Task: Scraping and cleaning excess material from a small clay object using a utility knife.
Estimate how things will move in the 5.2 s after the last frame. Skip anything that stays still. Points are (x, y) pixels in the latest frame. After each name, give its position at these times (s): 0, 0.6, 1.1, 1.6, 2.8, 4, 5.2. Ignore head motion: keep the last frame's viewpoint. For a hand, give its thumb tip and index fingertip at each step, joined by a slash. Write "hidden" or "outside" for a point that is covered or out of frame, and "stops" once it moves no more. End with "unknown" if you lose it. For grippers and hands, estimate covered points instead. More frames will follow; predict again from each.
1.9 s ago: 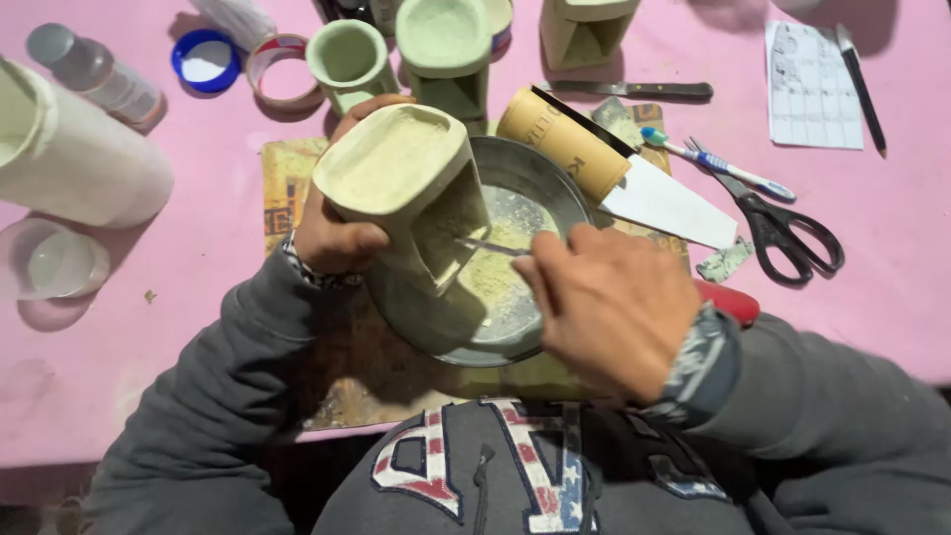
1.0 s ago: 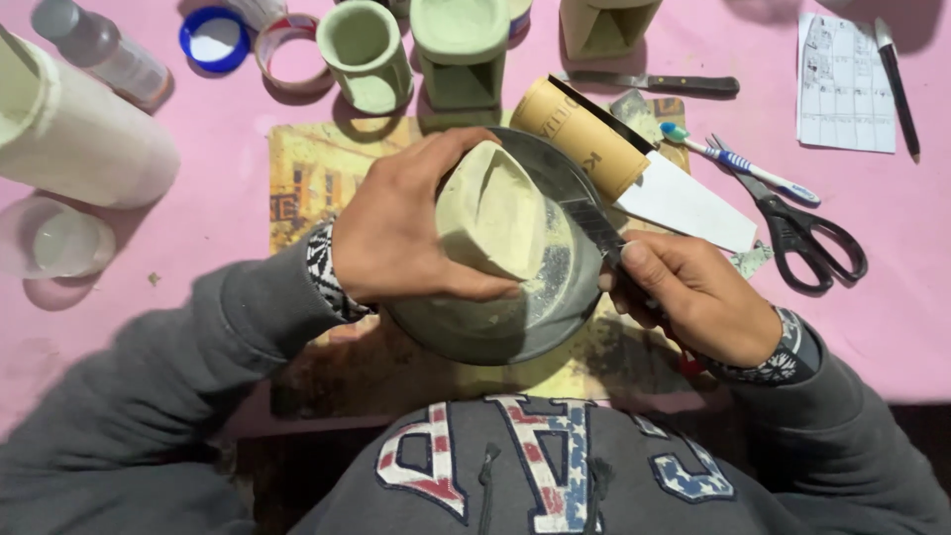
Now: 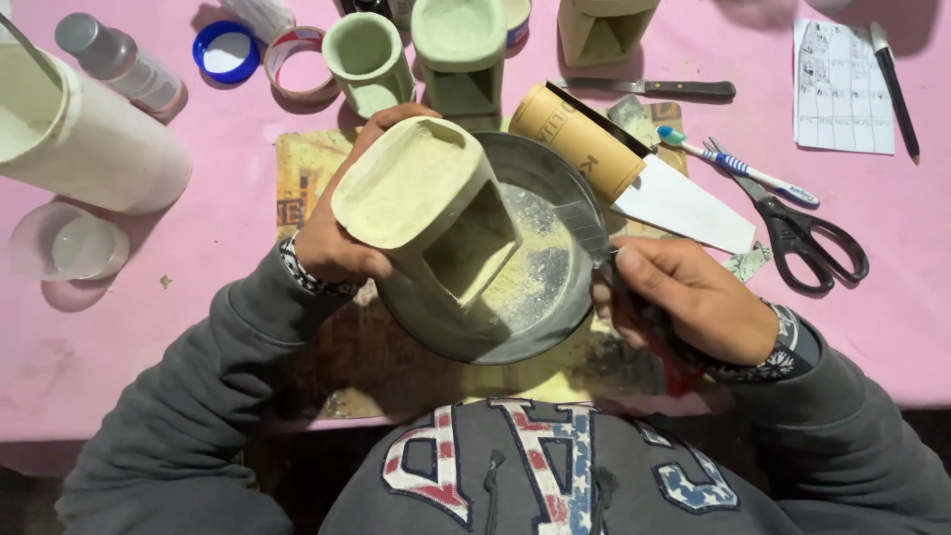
pale square clay burner: (425, 208) (430, 205) (433, 186) (402, 196) (413, 204) (427, 209) (416, 206)
red-handled utility knife: (624, 288) (556, 251) (554, 238) (563, 281) (547, 310) (547, 314) (564, 319)
left hand: (388, 272)/(425, 111) (378, 313)/(405, 102) (323, 140)/(430, 121) (304, 169)/(377, 121) (332, 175)/(399, 132) (351, 178)/(412, 141) (335, 177)/(393, 133)
right hand: (627, 254)/(604, 298) (500, 254)/(515, 245) (492, 240)/(499, 222) (530, 259)/(549, 299) (473, 245)/(517, 300) (485, 250)/(515, 299) (485, 260)/(540, 307)

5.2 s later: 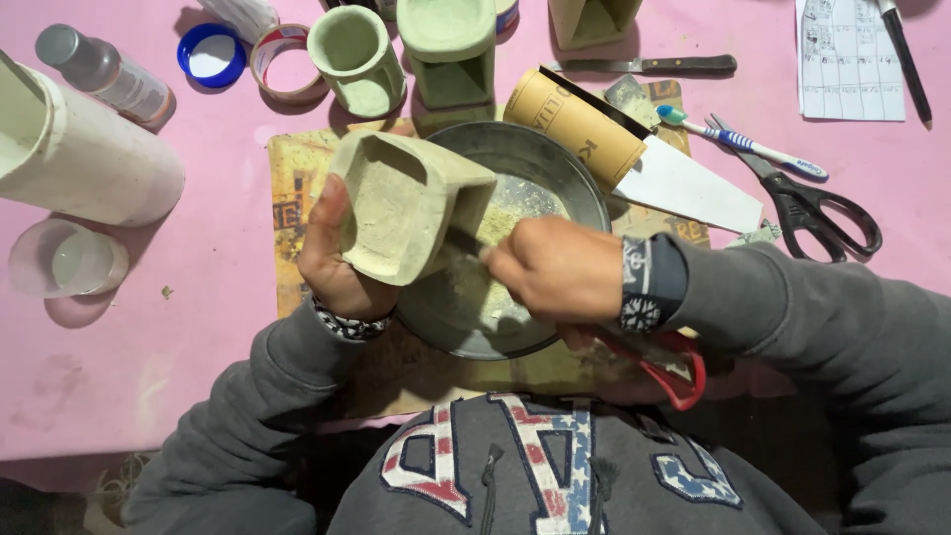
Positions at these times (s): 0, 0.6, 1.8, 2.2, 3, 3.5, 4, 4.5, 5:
pale square clay burner: (410, 205) (410, 203) (406, 206) (411, 204) (431, 223) (415, 209) (411, 203) (415, 207) (419, 211)
red-handled utility knife: (568, 312) (562, 292) (544, 306) (544, 305) (573, 318) (547, 302) (553, 298) (553, 314) (549, 314)
left hand: (325, 180)/(382, 132) (326, 179)/(389, 132) (318, 176)/(380, 126) (328, 175)/(390, 133) (354, 186)/(430, 150) (333, 177)/(409, 137) (323, 175)/(393, 128) (332, 176)/(407, 136) (336, 182)/(408, 138)
right hand: (484, 256)/(542, 301) (484, 227)/(519, 278) (472, 247)/(507, 293) (476, 249)/(509, 277) (500, 268)/(534, 293) (480, 250)/(512, 274) (485, 236)/(529, 285) (484, 259)/(521, 302) (484, 258)/(514, 282)

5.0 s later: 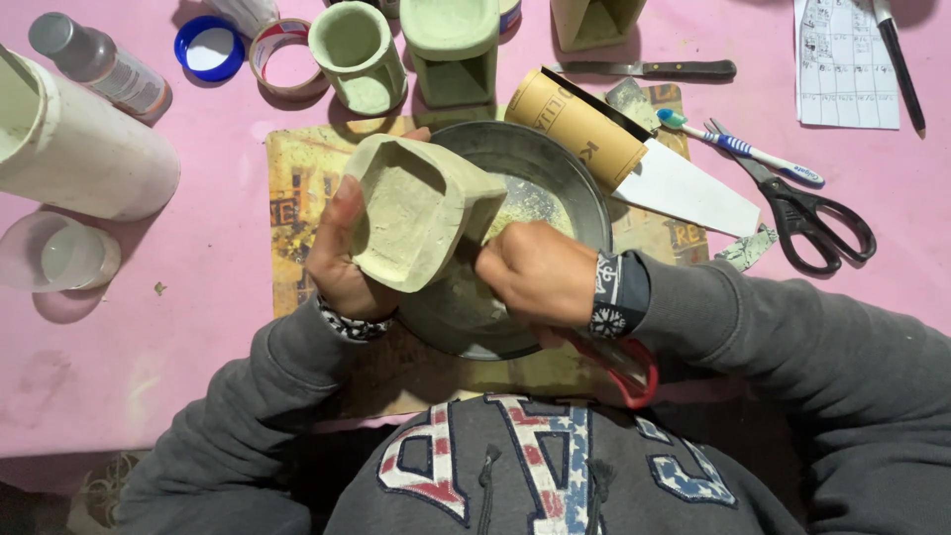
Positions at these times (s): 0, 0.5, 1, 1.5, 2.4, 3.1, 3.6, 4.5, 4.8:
red-handled utility knife: (550, 315) (552, 312) (556, 296) (544, 310) (542, 305) (547, 299) (592, 297) (623, 303) (609, 279)
left hand: (339, 179)/(412, 136) (347, 175)/(412, 137) (331, 174)/(400, 131) (336, 172)/(397, 130) (338, 171)/(396, 133) (343, 175)/(400, 132) (332, 181)/(396, 126) (334, 162)/(403, 126) (338, 156)/(409, 135)
right hand: (485, 258)/(515, 283) (482, 258)/(522, 300) (489, 237)/(521, 281) (475, 251)/(503, 285) (480, 244)/(491, 274) (484, 235)/(486, 248) (505, 248)/(561, 293) (565, 271)/(597, 313) (547, 249)/(573, 268)

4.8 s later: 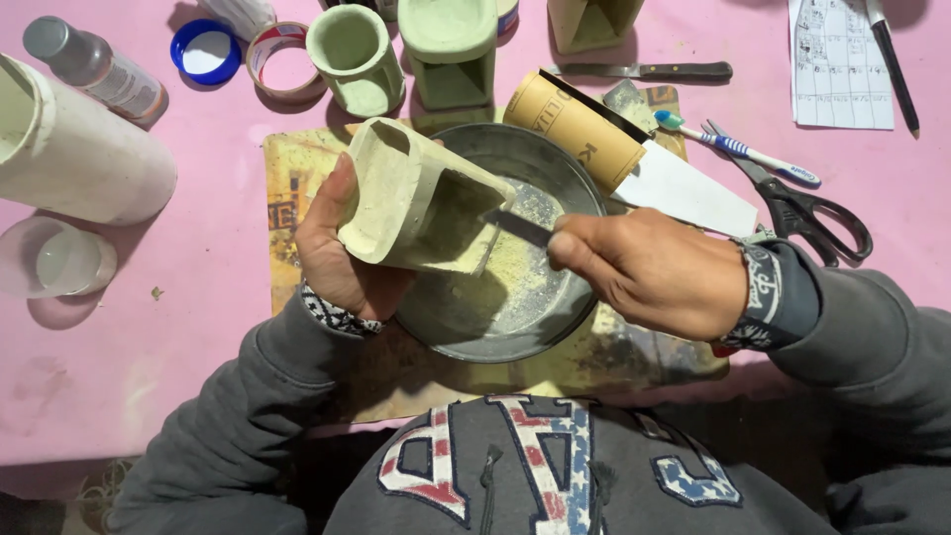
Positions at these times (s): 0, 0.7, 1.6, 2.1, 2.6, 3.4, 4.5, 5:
red-handled utility knife: (609, 278) (570, 314) (562, 313) (558, 291) (553, 315) (571, 294) (559, 310) (553, 305)
left hand: (336, 157)/(408, 135) (346, 176)/(406, 136) (353, 178)/(415, 146) (327, 172)/(393, 138) (345, 175)/(403, 147) (342, 175)/(402, 137) (345, 171)/(401, 138) (341, 172)/(391, 148)
right hand: (547, 248)/(572, 267) (501, 253)/(524, 281) (494, 266)/(517, 286) (488, 237)/(513, 254) (480, 266)/(509, 288) (498, 232)/(528, 258) (499, 271)/(511, 281) (506, 274)/(505, 268)

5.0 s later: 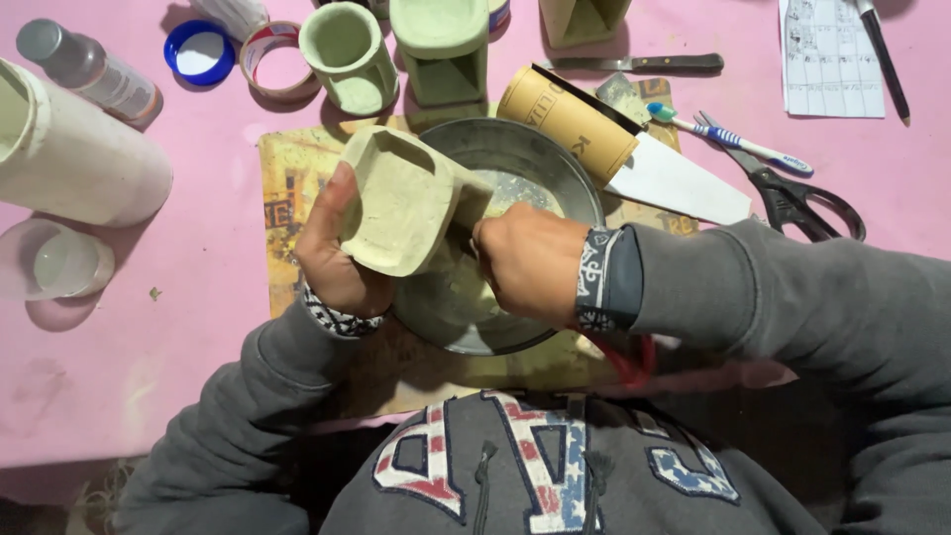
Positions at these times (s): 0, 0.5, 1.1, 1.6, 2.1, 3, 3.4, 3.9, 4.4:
right hand: (500, 270)/(499, 265) (493, 238)/(514, 263) (495, 280)/(513, 286) (492, 265)/(519, 287) (506, 264)/(508, 263) (486, 259)/(498, 263) (480, 254)/(497, 264) (494, 282)/(498, 278) (486, 233)/(507, 247)

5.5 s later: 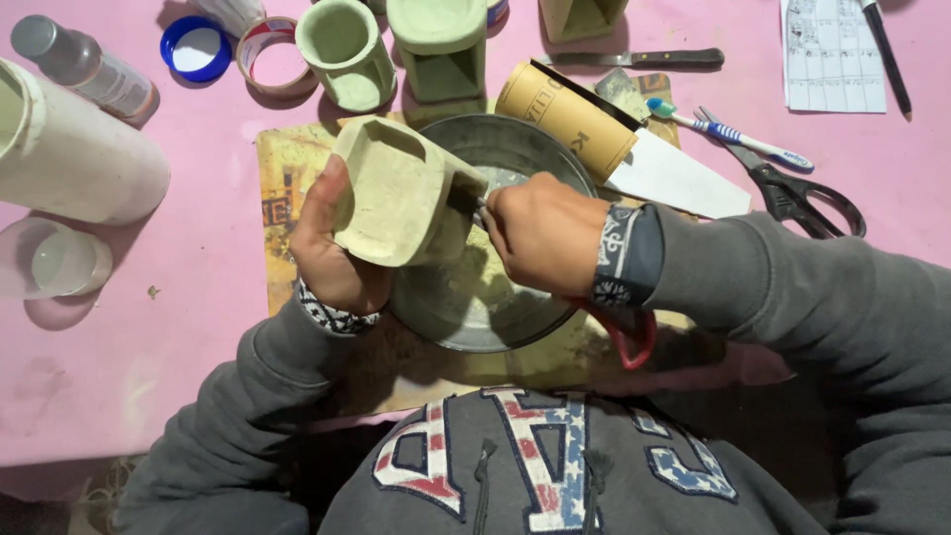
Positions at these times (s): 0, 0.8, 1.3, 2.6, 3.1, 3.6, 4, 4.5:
red-handled utility knife: (550, 279) (548, 274) (546, 314) (549, 309) (553, 308) (551, 310) (542, 314) (565, 288)
left hand: (329, 165)/(375, 137) (332, 168)/(378, 144) (338, 168)/(386, 146) (342, 173)/(388, 153) (339, 172)/(389, 152) (339, 171)/(391, 147) (334, 169)/(388, 142) (323, 170)/(382, 129)
right hand: (484, 221)/(508, 241) (501, 239)/(508, 240) (482, 273)/(498, 279) (487, 270)/(504, 276) (501, 283)/(506, 274) (488, 271)/(504, 276) (476, 265)/(497, 276) (493, 243)/(517, 254)

